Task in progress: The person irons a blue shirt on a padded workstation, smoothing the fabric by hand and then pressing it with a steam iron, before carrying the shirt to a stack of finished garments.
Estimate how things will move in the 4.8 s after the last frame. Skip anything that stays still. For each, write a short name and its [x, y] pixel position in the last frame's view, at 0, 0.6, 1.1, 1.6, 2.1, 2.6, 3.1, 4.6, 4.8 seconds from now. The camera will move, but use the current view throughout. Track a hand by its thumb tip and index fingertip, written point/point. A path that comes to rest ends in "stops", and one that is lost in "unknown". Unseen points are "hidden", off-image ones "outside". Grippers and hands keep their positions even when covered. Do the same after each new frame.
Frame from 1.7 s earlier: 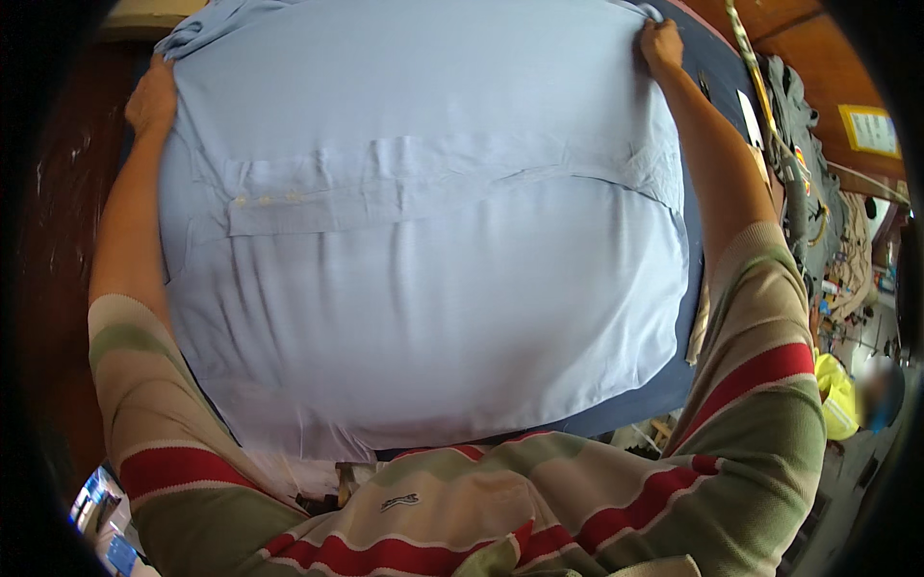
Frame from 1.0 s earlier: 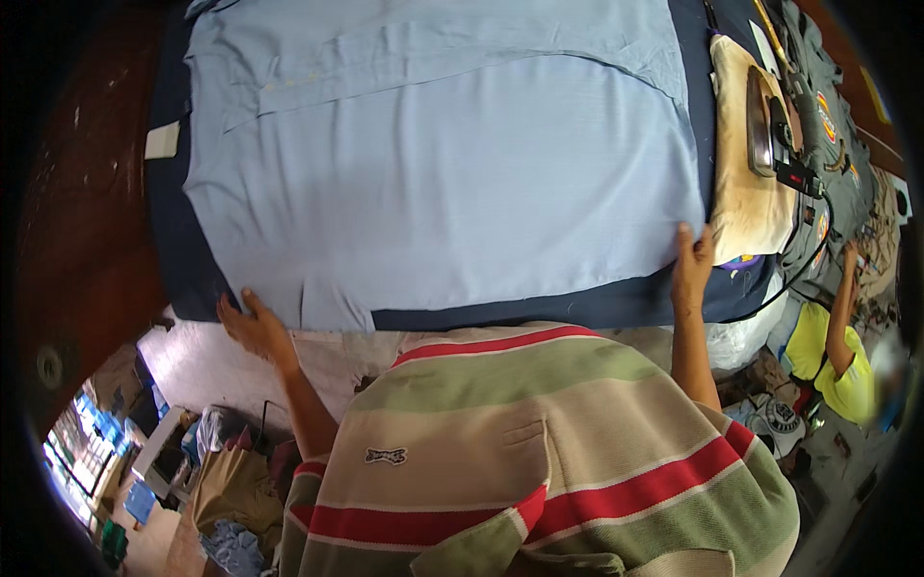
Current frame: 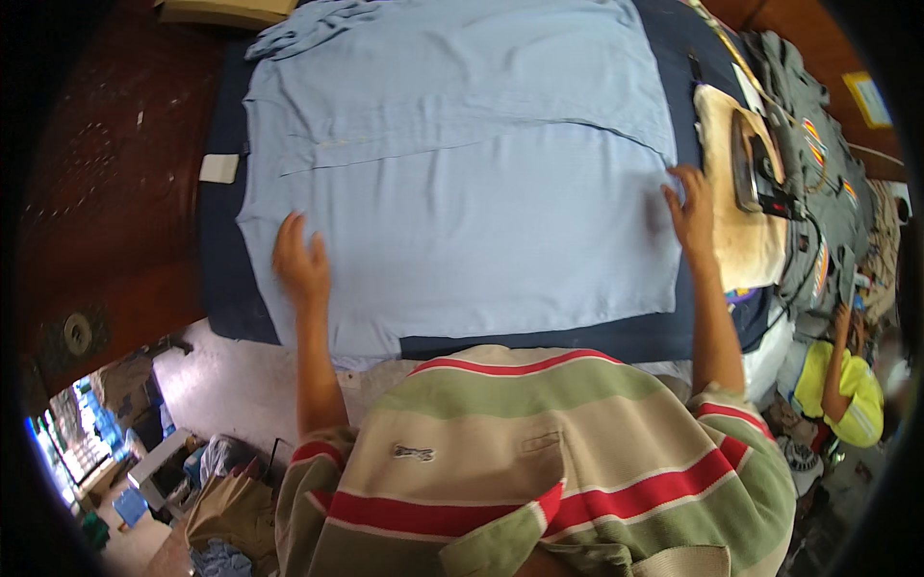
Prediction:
steam iron: [758, 166] [758, 166] [758, 166] [758, 166] [760, 171] [740, 148] [479, 135] [440, 117] [448, 119]
left hand: [310, 235]/[297, 219] [295, 169]/[296, 160] [304, 147]/[304, 133] [311, 148]/[297, 126] [289, 141]/[276, 139] [298, 127]/[286, 133] [301, 127]/[292, 130] [375, 145]/[364, 113] [376, 152]/[360, 112]
right hand: [668, 191]/[673, 170] [668, 137]/[664, 131] [658, 113]/[654, 104] [647, 138]/[651, 106] [774, 137]/[790, 119] [749, 128]/[759, 113] [458, 112]/[461, 85] [391, 88]/[428, 69] [400, 100]/[434, 78]

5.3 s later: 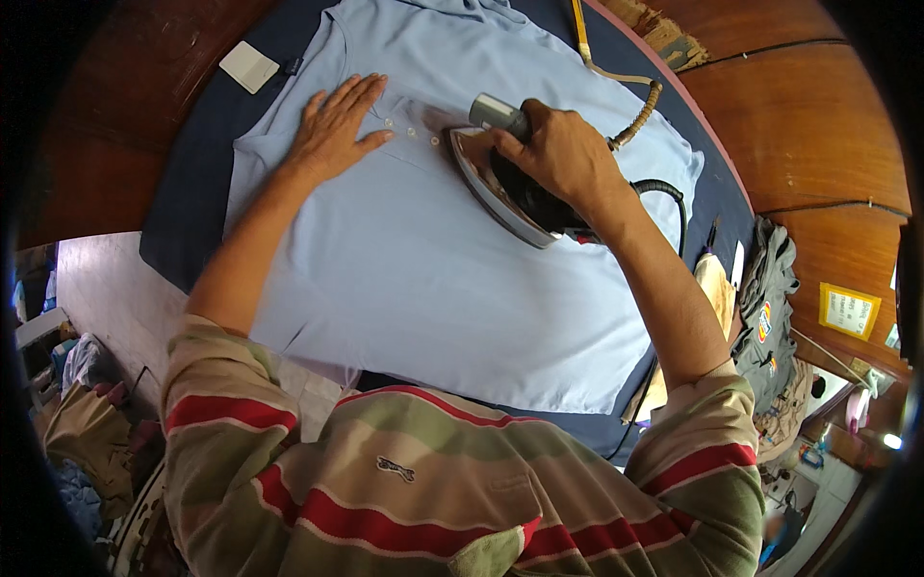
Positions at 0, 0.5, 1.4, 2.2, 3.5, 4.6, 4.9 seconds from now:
steam iron: [517, 180] [549, 177] [474, 115] [523, 169] [513, 247] [461, 228] [454, 229]
right hand: [496, 134]/[530, 131] [537, 122]/[563, 125] [436, 88]/[457, 60] [521, 166]/[524, 131] [505, 208]/[518, 192] [450, 178]/[477, 169] [437, 177]/[469, 172]

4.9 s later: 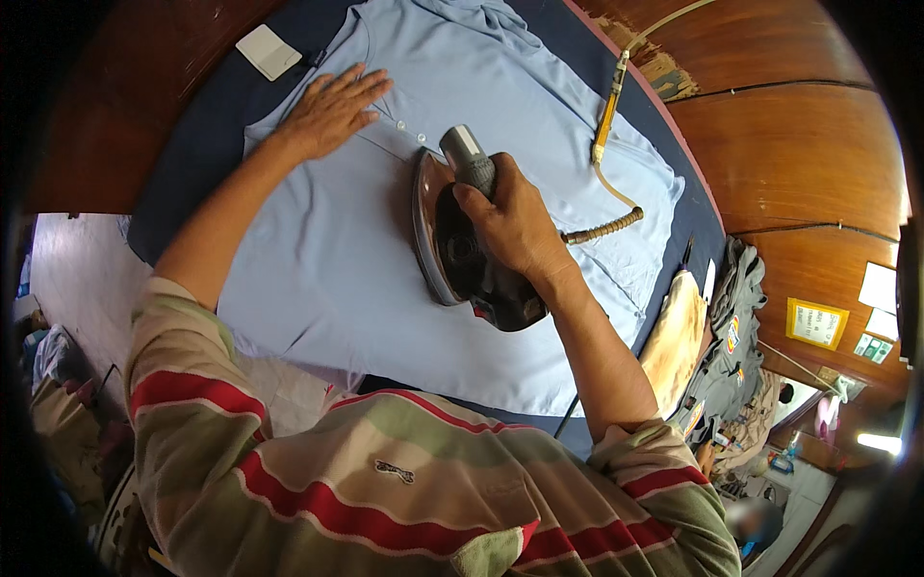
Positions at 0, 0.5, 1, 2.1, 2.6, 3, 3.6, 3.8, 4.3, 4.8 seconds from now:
light blue shirt: [404, 224] [404, 224] [404, 224] [404, 224] [404, 224] [404, 224] [404, 224] [404, 224] [431, 197] [420, 196]
steam iron: [469, 238] [475, 239] [559, 213] [427, 83] [449, 93] [456, 99] [432, 80] [438, 81] [435, 84] [409, 86]
left hand: [374, 117]/[390, 83] [371, 110]/[385, 79] [347, 100]/[347, 58] [528, 199]/[534, 193] [525, 209]/[533, 199] [526, 207]/[532, 199] [526, 208]/[530, 200] [522, 210]/[533, 195] [255, 131]/[243, 130] [498, 212]/[503, 202]
right hand: [462, 187]/[487, 185] [465, 185]/[488, 180] [580, 161]/[583, 155] [404, 51]/[415, 31] [432, 79]/[441, 53] [451, 91]/[455, 65] [409, 60]/[419, 34] [422, 57]/[432, 37] [412, 59]/[428, 37] [389, 70]/[390, 41]

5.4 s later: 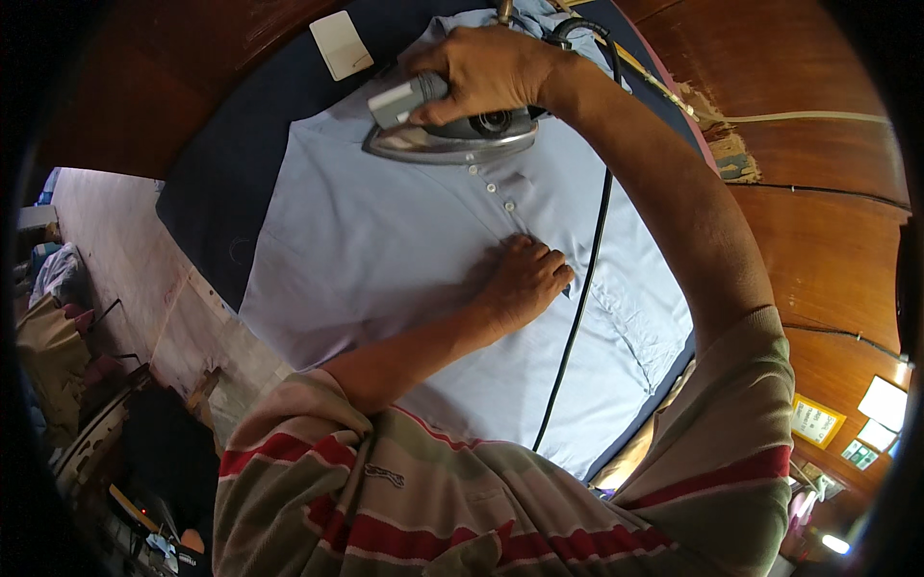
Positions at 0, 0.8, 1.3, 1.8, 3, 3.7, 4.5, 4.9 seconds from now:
light blue shirt: [474, 245] [377, 258] stops
steam iron: [455, 127] [485, 129] [481, 267] [447, 233] [467, 268] [456, 252] [600, 336] [608, 311]
left hand: [559, 282]/[563, 276] [426, 274]/[437, 259] [348, 127]/[343, 102] [331, 140]/[317, 130] unknown
right hand: [417, 118]/[408, 77] [464, 99]/[487, 69] [470, 205]/[512, 196] [421, 169]/[471, 168] [473, 206]/[501, 210] [458, 190]/[489, 194] [618, 311]/[628, 313] [621, 294]/[631, 286]

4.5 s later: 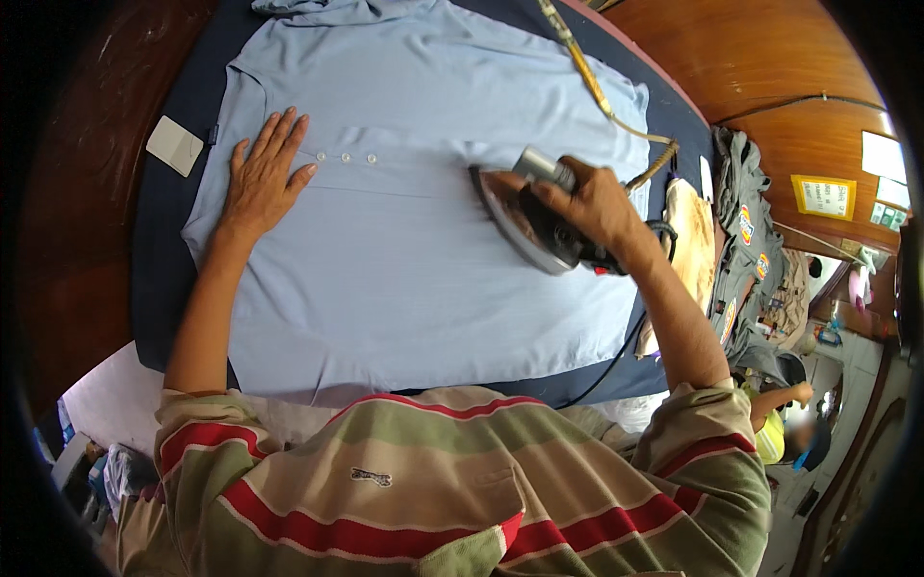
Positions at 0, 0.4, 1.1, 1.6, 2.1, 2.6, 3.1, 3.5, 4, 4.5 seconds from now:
light blue shirt: [419, 195] [419, 195] [419, 195] [377, 249] [423, 243] [423, 243] [423, 243] [423, 243] [423, 243] [419, 200]
steam iron: [541, 219] [528, 192] [465, 263] [486, 293] [521, 325] [561, 320] [512, 395] [480, 370] [668, 266] [688, 251]
left hand: [304, 165]/[304, 117] [308, 173]/[301, 117] [279, 172]/[281, 122] [212, 301]/[198, 301] [416, 387]/[419, 374] [500, 378]/[506, 371] [360, 382]/[350, 380] [350, 389]/[339, 381] [233, 276]/[205, 268] [203, 201]/[190, 214]
right hand: [540, 187]/[559, 182] [526, 171]/[540, 157] [462, 278]/[462, 244] [466, 275]/[469, 236] [497, 308]/[492, 270] [541, 294]/[534, 257] [499, 396]/[488, 366] [458, 374]/[449, 333] [675, 240]/[684, 205] [706, 218]/[722, 203]

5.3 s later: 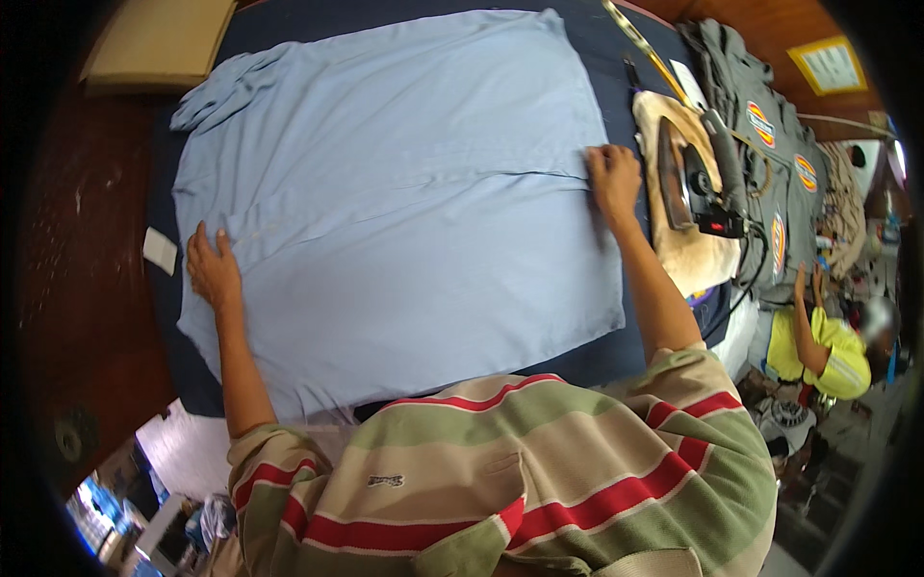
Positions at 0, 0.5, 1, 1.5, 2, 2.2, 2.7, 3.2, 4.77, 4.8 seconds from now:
light blue shirt: [404, 209] [407, 206] [412, 204] [422, 219] [422, 219] [421, 215] [422, 203] [430, 199] [385, 217] [385, 217]
steam iron: [696, 176] [696, 176] [696, 176] [696, 176] [696, 176] [696, 176] [696, 176] [696, 176] [612, 168] [572, 168]
left hand: [220, 232]/[203, 222] [228, 230]/[211, 215] [269, 238]/[251, 216] [289, 245]/[271, 218] [371, 250]/[365, 224] [416, 206]/[423, 185] [416, 195]/[416, 185] [419, 193]/[410, 187] [498, 245]/[494, 204] [479, 237]/[467, 198]
right hand: [592, 152]/[601, 151] [599, 139]/[608, 140] [589, 176]/[602, 162] [583, 261]/[597, 223] [586, 249]/[593, 224] [552, 180]/[546, 162] [551, 149]/[555, 151] [549, 157]/[549, 156] [622, 150]/[616, 110] [601, 151]/[591, 114]

